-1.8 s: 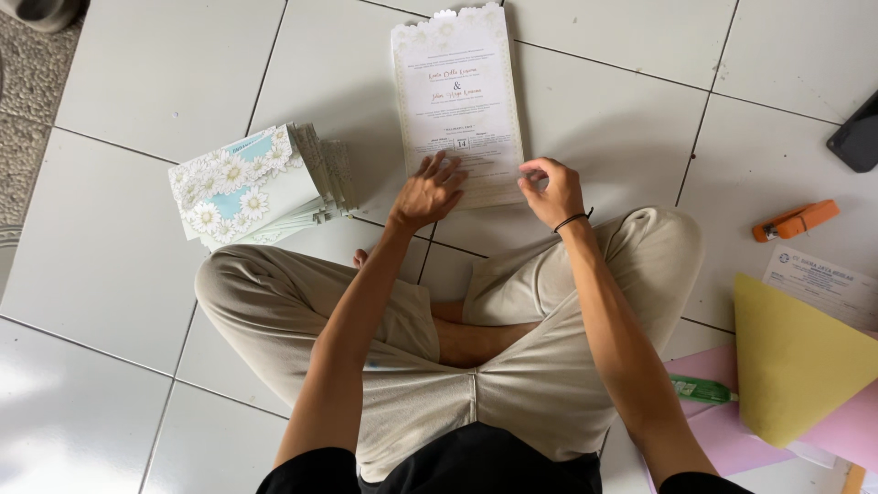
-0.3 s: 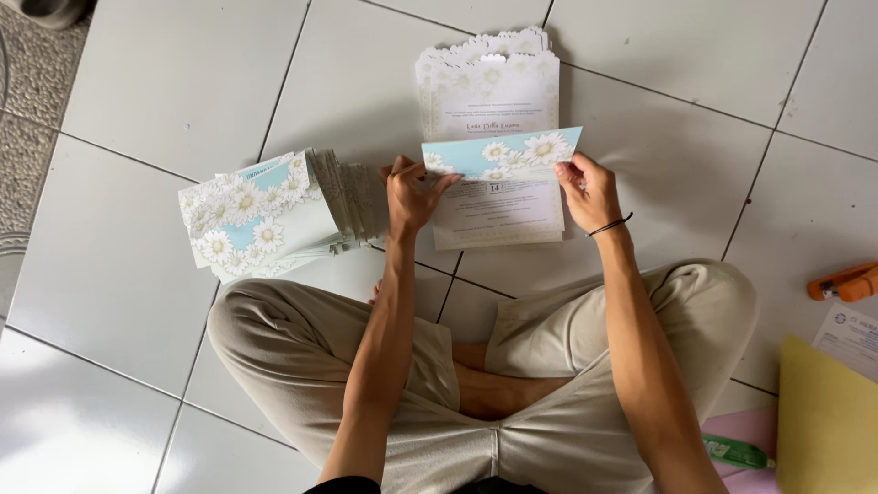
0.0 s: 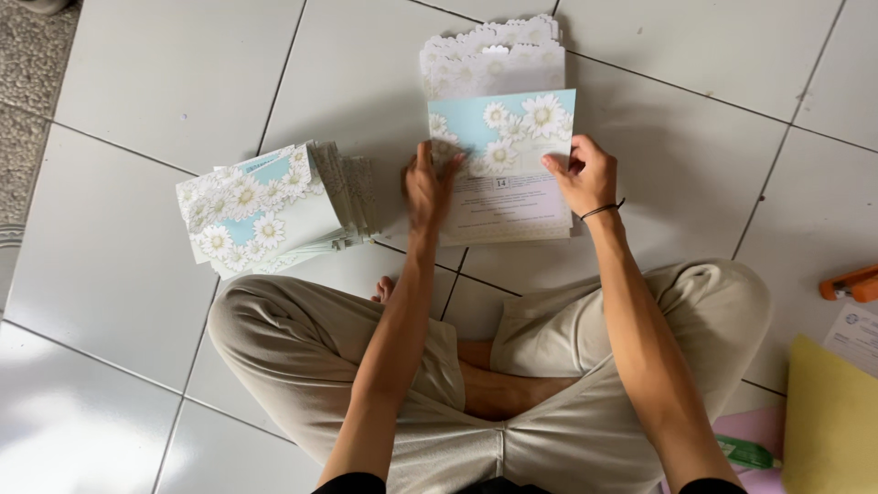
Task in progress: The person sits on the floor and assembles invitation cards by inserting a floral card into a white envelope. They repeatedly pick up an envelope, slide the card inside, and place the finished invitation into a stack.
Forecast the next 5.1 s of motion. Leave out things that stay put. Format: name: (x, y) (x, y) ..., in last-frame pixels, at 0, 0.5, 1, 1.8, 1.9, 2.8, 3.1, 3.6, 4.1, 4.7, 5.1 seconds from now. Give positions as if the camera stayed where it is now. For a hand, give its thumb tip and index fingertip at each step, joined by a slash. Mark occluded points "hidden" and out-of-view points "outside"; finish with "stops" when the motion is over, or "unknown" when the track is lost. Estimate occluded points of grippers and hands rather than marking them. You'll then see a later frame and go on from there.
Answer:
daisy-print invitation card: (499, 121) (497, 119) (500, 118) (500, 120) (501, 121) (503, 125) (500, 125) (498, 129) (497, 163) (495, 155) (498, 173)
left hand: (471, 160)/(446, 158) (501, 165)/(476, 138) (509, 168)/(428, 129) (463, 177)/(424, 140) (459, 180)/(425, 142) (457, 180)/(442, 161) (481, 206)/(508, 187) (487, 195)/(488, 199) (480, 221)/(477, 160) (472, 188)/(474, 91) (472, 189)/(481, 127)
right hand: (545, 163)/(563, 155) (538, 164)/(567, 137) (512, 179)/(574, 138) (513, 189)/(572, 137) (523, 190)/(573, 137) (563, 191)/(569, 135) (551, 192)/(531, 166) (530, 183)/(519, 163) (527, 186)/(517, 150) (540, 166)/(548, 90) (529, 161)/(536, 127)

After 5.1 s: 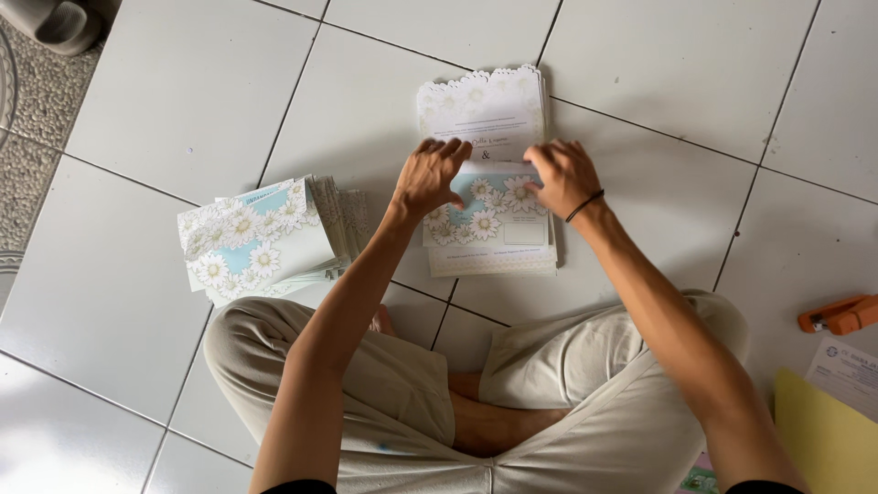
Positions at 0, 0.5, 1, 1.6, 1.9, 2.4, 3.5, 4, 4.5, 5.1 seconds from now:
daisy-print invitation card: (488, 206) (491, 207) (492, 207) (492, 210) (493, 211) (490, 206) (487, 205) (466, 148) (268, 232) (263, 232)
left hand: (464, 221)/(472, 163) (464, 244)/(492, 181) (488, 249)/(497, 180) (464, 243)/(439, 181) (473, 243)/(467, 184) (507, 248)/(507, 192) (508, 245)/(506, 192) (505, 244)/(503, 227) (517, 245)/(507, 228) (509, 246)/(506, 232)
right hand: (518, 195)/(524, 163) (526, 234)/(514, 198) (511, 182)/(532, 169) (541, 183)/(541, 169) (546, 179)/(544, 168) (517, 175)/(521, 168) (487, 201)/(498, 169) (496, 145)/(506, 134) (264, 209)/(254, 191) (569, 236)/(562, 232)

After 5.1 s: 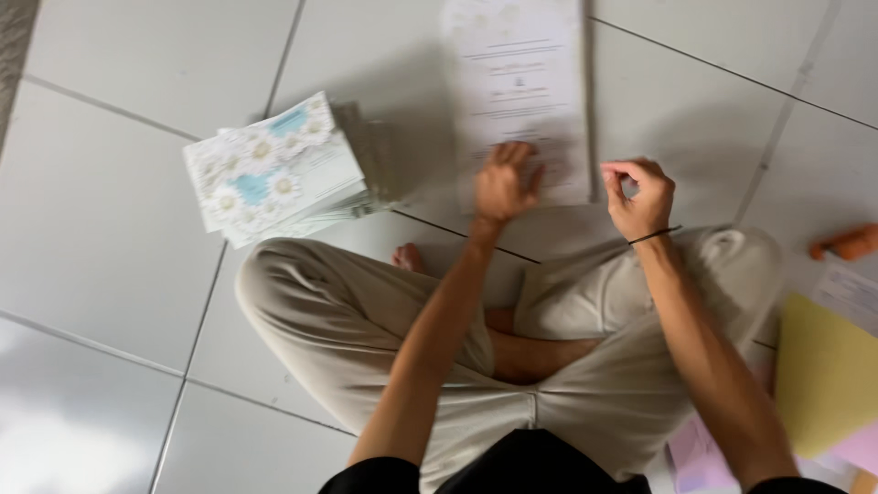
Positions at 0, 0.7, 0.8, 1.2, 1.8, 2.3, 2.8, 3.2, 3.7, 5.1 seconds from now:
left hand: (542, 184)/(540, 170) (522, 218)/(546, 183) (516, 215)/(546, 184) (522, 187)/(523, 186) (503, 136)/(475, 137) (500, 130)/(483, 100) (530, 146)/(455, 99) (509, 144)/(450, 113) (497, 146)/(454, 117) (507, 160)/(519, 137)
right hand: (608, 173)/(602, 167) (590, 199)/(587, 189) (588, 201)/(587, 186) (588, 194)/(581, 163) (570, 147)/(592, 144) (560, 141)/(593, 105) (536, 149)/(594, 108) (533, 151)/(593, 111) (533, 157)/(592, 111) (542, 157)/(538, 131)

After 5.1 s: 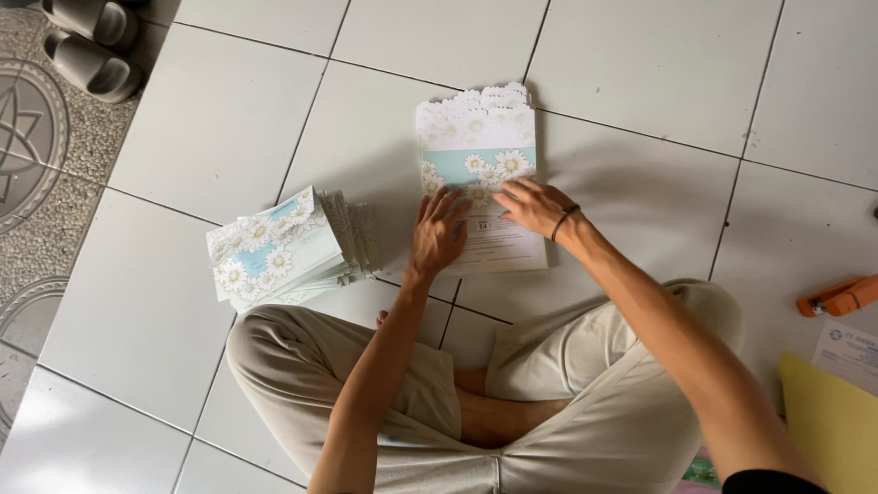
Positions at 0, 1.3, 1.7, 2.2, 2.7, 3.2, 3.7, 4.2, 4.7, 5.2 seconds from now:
daisy-print invitation card: (477, 162) (476, 215) (470, 218) (469, 218) (471, 224) (485, 221) (491, 221) (489, 224) (482, 219) (481, 222)
left hand: (467, 229)/(474, 209) (480, 207)/(490, 182) (481, 247)/(493, 190) (486, 257)/(499, 189) (484, 245)/(498, 190) (489, 222)/(507, 188) (481, 237)/(469, 193) (473, 234)/(444, 198) (472, 224)/(448, 193) (489, 239)/(488, 209)
right hand: (501, 224)/(494, 203) (480, 266)/(482, 223) (474, 266)/(480, 225) (491, 184)/(504, 175) (515, 186)/(517, 177) (518, 192)/(525, 176) (522, 191)/(531, 179) (540, 187)/(538, 175) (523, 187)/(531, 185) (503, 193)/(517, 185)

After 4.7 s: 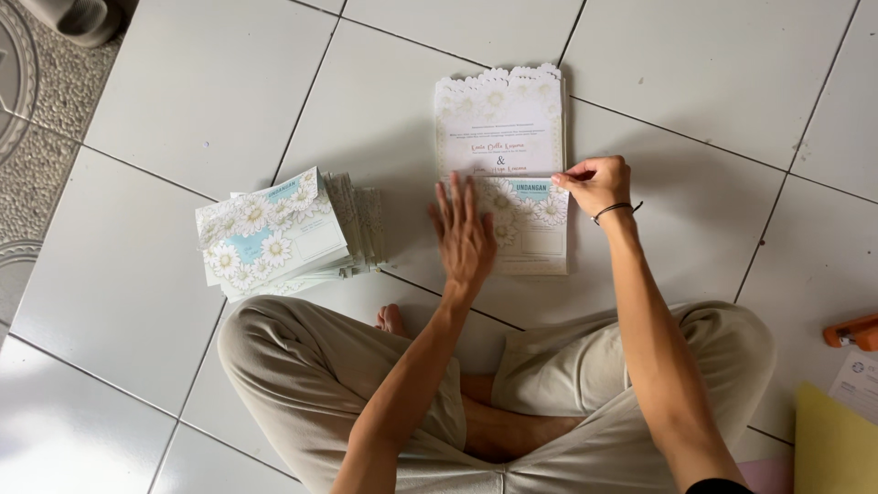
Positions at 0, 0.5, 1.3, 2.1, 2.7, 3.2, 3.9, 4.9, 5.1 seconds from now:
daisy-print invitation card: (505, 215) (504, 220) (508, 224) (511, 221) (528, 190) (280, 220) stops
left hand: (495, 222)/(473, 186) (514, 241)/(517, 209) (527, 254)/(519, 228) (523, 254)/(527, 216) (517, 254)/(509, 210) (527, 235)/(509, 196) (521, 253)/(514, 205) (517, 272)/(518, 246) (493, 279)/(506, 255)
right hand: (555, 186)/(563, 183) (532, 190)/(548, 183) (425, 184)/(439, 178) (577, 189)/(573, 178) (558, 185)/(569, 174) (281, 190)/(282, 163) (562, 258)/(558, 239) (544, 288)/(545, 241) (550, 285)/(546, 243)

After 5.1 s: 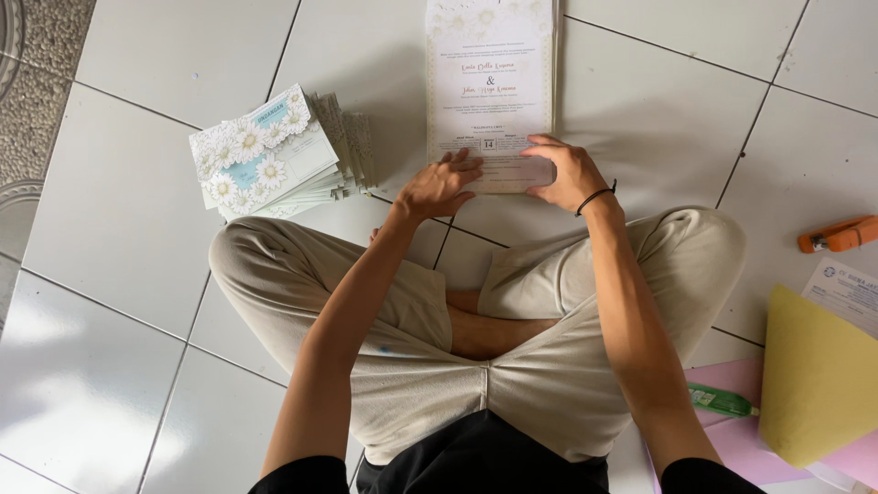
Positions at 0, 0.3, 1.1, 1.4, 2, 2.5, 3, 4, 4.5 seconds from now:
left hand: (476, 203)/(488, 179) (481, 200)/(492, 173) (456, 152)/(457, 137) (460, 129)/(445, 127) (451, 116)/(434, 94) (491, 131)/(425, 86) (488, 136)/(428, 98) (438, 137)/(420, 105) (470, 138)/(467, 105)
right hand: (529, 203)/(525, 162) (527, 203)/(527, 159) (548, 151)/(543, 142) (531, 147)/(551, 138) (527, 115)/(556, 97) (527, 116)/(556, 95) (484, 130)/(558, 87) (552, 140)/(557, 93) (512, 145)/(512, 116)

